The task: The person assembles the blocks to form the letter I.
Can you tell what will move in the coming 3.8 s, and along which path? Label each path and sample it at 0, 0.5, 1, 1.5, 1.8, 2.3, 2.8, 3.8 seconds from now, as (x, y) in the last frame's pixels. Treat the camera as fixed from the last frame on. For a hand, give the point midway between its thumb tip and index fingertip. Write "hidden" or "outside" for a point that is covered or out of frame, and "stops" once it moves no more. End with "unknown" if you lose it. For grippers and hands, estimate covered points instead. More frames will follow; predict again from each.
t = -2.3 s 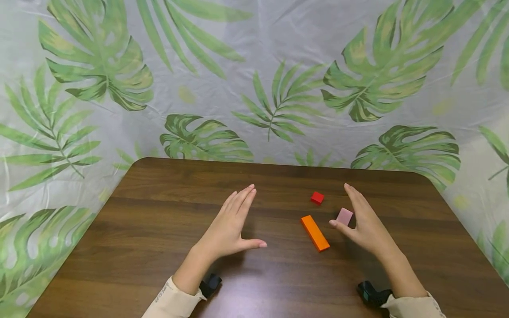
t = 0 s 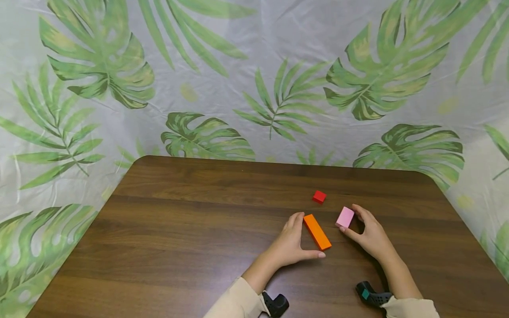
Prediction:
long orange block: (317, 232) (318, 232) (318, 232) (319, 233) (318, 232) (314, 233) (302, 231) (282, 226)
left hand: (316, 230) (317, 231) (317, 230) (317, 230) (318, 231) (314, 232) (302, 229) (281, 223)

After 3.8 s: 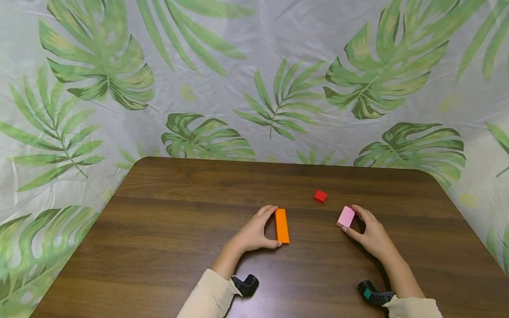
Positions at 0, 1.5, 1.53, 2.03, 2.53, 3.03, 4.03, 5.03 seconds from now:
pink block: (345, 217) (345, 217) (345, 217) (346, 217) (345, 218) (343, 216) (323, 220) (299, 237)

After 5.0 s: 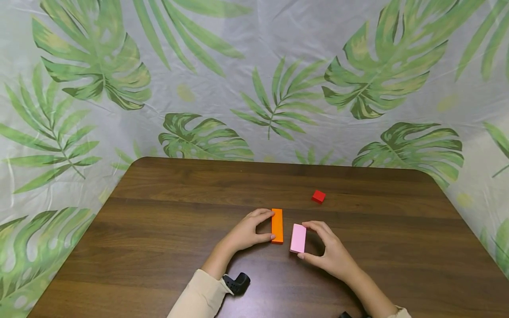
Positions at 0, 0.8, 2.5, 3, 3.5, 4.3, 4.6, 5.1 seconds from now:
pink block: (298, 238) hidden (279, 259) stops

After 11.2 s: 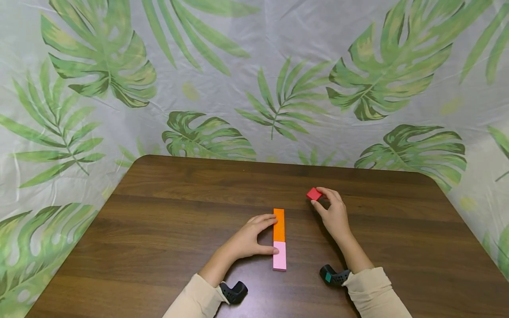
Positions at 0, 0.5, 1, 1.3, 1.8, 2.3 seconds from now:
small red block: (314, 194) (306, 194) (295, 193) (290, 195) (283, 196) (281, 198)
right hand: (317, 194) (309, 194) (298, 193) (294, 194) (287, 195) (285, 197)

